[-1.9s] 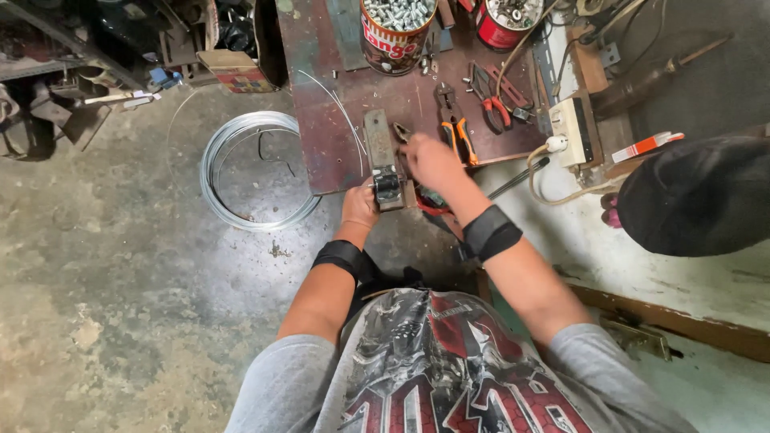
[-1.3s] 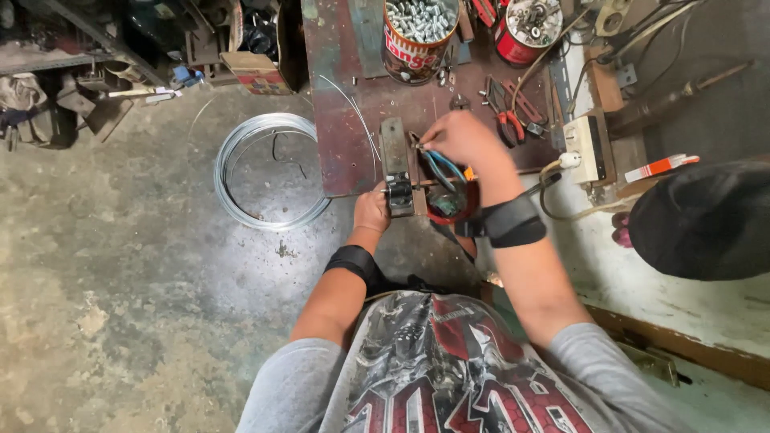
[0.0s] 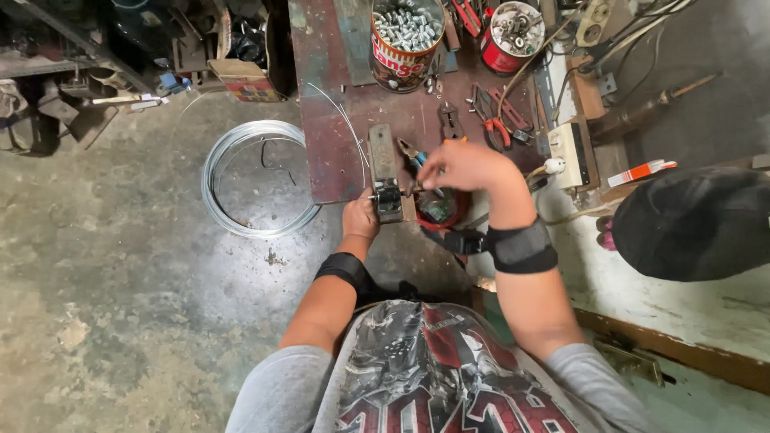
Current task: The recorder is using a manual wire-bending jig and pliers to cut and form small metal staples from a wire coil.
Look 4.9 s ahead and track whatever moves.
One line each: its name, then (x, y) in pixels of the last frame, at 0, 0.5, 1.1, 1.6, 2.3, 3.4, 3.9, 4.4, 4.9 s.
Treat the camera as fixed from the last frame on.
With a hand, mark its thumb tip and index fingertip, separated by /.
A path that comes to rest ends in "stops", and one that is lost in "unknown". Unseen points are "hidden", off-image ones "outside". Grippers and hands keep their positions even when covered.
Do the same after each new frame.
metal crank handle of the bending jig: (411, 188) (409, 209) (405, 183) (407, 170) (405, 193) (406, 179) (406, 215) (402, 178) (402, 200)
thin length of silver wire: (186, 108) (186, 109) (188, 111) (195, 136) (203, 170) (172, 163) (160, 180) (178, 171) (165, 173)
right hand: (429, 188)/(422, 179) (422, 228)/(422, 215) (414, 172)/(416, 168) (413, 158)/(414, 150) (413, 195)/(416, 192) (414, 172)/(411, 161) (419, 234)/(414, 223) (405, 166)/(406, 159) (424, 209)/(413, 199)

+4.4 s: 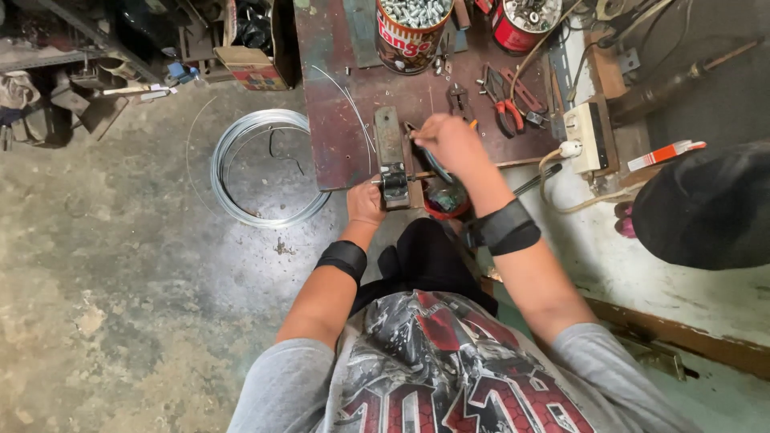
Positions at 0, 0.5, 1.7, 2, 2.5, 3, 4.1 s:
metal crank handle of the bending jig: (413, 158) (413, 180) (408, 190) (414, 180) (410, 191) (406, 155) (407, 194)
thin length of silver wire: (188, 150) (175, 152) (175, 168) (178, 163) (180, 161) (178, 166) (178, 159)
right hand: (416, 146)/(417, 138) (435, 189)/(424, 179) (424, 203)/(429, 185) (441, 199)/(429, 189) (427, 202)/(421, 193) (415, 140)/(414, 134) (429, 221)/(420, 209)

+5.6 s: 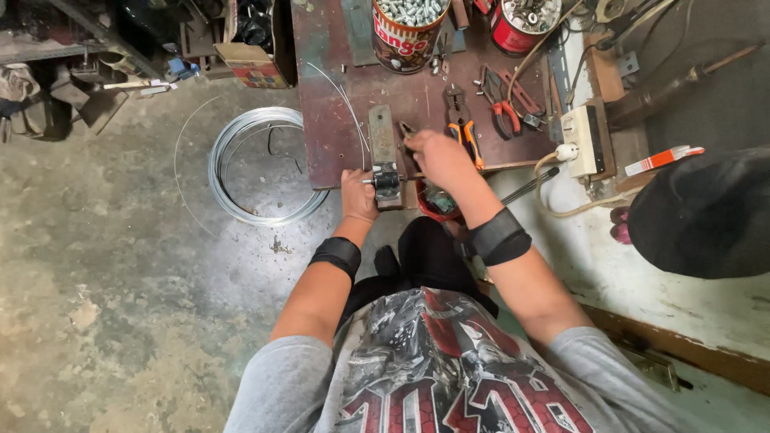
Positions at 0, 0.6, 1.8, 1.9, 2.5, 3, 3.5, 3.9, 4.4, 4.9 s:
metal crank handle of the bending jig: (404, 160) (411, 166) (407, 188) (408, 188) (410, 191) (414, 179) (411, 163) (409, 154) (407, 176) (416, 189)
thin length of silver wire: (176, 162) (179, 166) (185, 161) (188, 159) (187, 156) (185, 156) (185, 163) (197, 161) (199, 156) (197, 153)
left hand: (372, 184)/(384, 179) (374, 185)/(382, 180) (375, 183)/(382, 181) (375, 182)/(371, 195) stops
right hand: (417, 154)/(408, 143) (425, 168)/(421, 158) (420, 203)/(418, 197) (421, 201)/(419, 197) (423, 210)/(420, 209) (430, 198)/(422, 191) (426, 160)/(419, 151) (418, 135)/(417, 125) (424, 172)/(419, 168) (434, 210)/(427, 199)

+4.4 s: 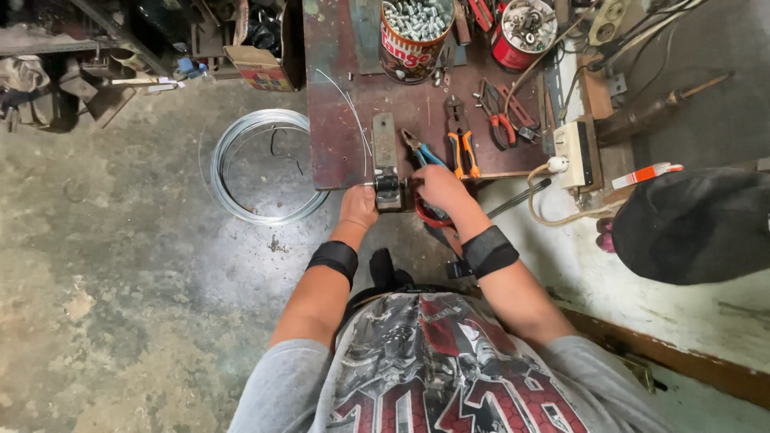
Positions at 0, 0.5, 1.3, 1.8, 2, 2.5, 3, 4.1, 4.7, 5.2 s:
metal crank handle of the bending jig: (404, 184) (413, 197) (404, 172) (411, 181) (408, 164) (411, 186) (410, 202) (407, 163) (409, 177) (407, 202)
left hand: (373, 185)/(368, 203) (375, 189)/(370, 203) (376, 190)/(378, 194) (376, 190)/(373, 200) (378, 189)/(369, 204) (376, 189)/(379, 187) (375, 186)/(377, 184) (373, 185)/(374, 188) (372, 186)/(371, 191) (370, 185)/(373, 182)
right hand: (421, 181)/(416, 176) (431, 219)/(424, 207) (413, 166)/(409, 154) (429, 184)/(422, 173) (415, 158)/(411, 146) (431, 193)/(423, 182) (423, 233)/(419, 220) (416, 160)/(414, 150) (423, 186)/(416, 178) (422, 228)/(416, 214)

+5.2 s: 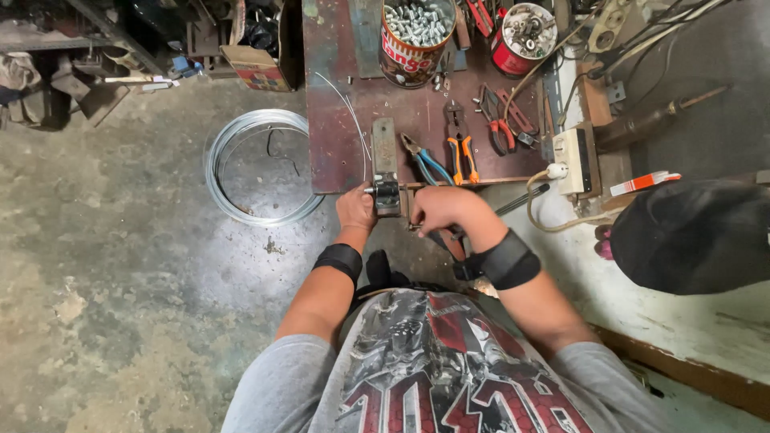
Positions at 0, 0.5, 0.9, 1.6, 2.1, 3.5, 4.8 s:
metal crank handle of the bending jig: (408, 207) (405, 167) (409, 205) (406, 188) (412, 207) (412, 169) (411, 193)
left hand: (371, 189)/(374, 187) (369, 189)/(369, 182) (369, 190)/(371, 185) (372, 189)/(371, 184) (372, 188)/(374, 185) (370, 176)/(370, 192) (366, 167)/(376, 175)
right hand: (423, 233)/(416, 219) (414, 172)/(408, 152) (426, 230)/(419, 219) (419, 196)/(414, 178) (426, 232)/(421, 219) (423, 159)/(421, 157) (420, 210)/(419, 205)

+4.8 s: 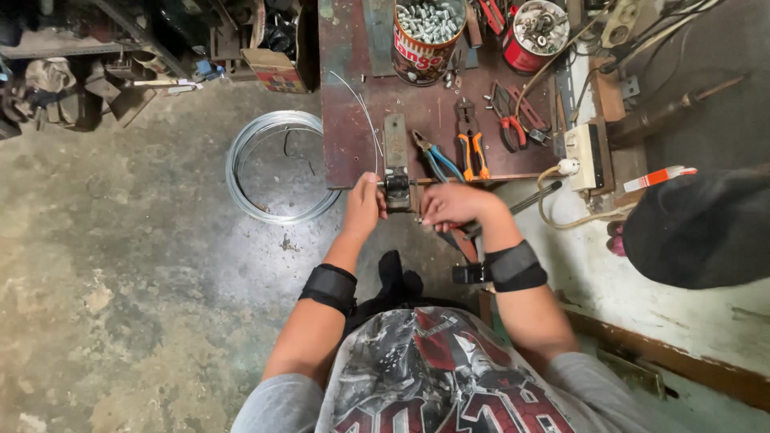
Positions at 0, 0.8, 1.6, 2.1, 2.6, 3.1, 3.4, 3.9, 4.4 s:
metal crank handle of the bending jig: (417, 202) (421, 172) (417, 184) (415, 174) (419, 211) (416, 186) (415, 208) (417, 180) (424, 204)
thin length of silver wire: hidden hidden (344, 262) (351, 251) (345, 257) (346, 259) (349, 226) (355, 172) (304, 178)
left hand: (372, 176)/(383, 184) (385, 181)/(387, 194) (381, 186)/(383, 197) (382, 184)/(380, 198) (381, 188)/(383, 201) (379, 193)/(382, 202) (379, 188)/(382, 202) (364, 172)/(346, 167) (385, 157)/(375, 142)
right hand: (426, 220)/(426, 215) (436, 157)/(433, 154) (430, 178)/(429, 168) (423, 166)/(422, 156) (428, 236)/(433, 234) (436, 177)/(435, 169) (429, 231)/(428, 227) (436, 172)/(434, 158) (434, 221)/(430, 198)

